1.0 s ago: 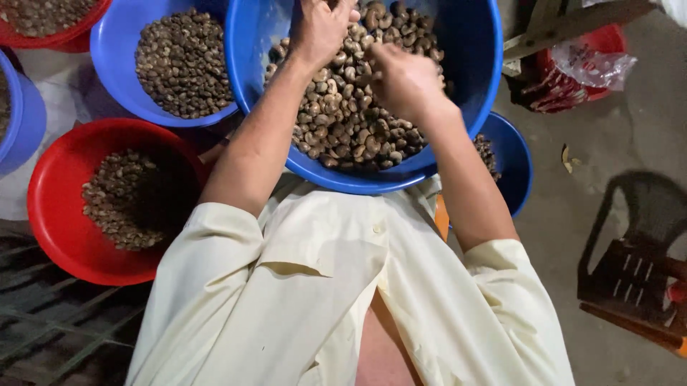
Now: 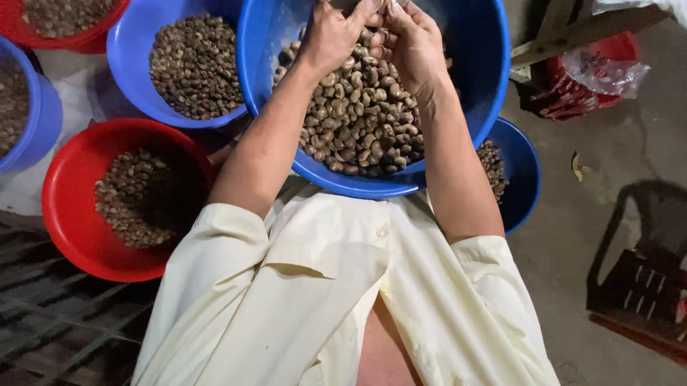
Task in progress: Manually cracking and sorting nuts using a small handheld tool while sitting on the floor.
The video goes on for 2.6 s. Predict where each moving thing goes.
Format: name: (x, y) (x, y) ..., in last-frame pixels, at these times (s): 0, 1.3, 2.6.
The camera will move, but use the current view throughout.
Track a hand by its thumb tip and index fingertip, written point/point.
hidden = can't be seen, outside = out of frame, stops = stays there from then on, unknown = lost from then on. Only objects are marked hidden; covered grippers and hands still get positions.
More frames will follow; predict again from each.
left hand: (373, 1)/(378, 8) (381, 4)/outside (384, 8)/(391, 1)
right hand: (395, 6)/(383, 4) (380, 18)/(398, 18) (381, 24)/(401, 2)

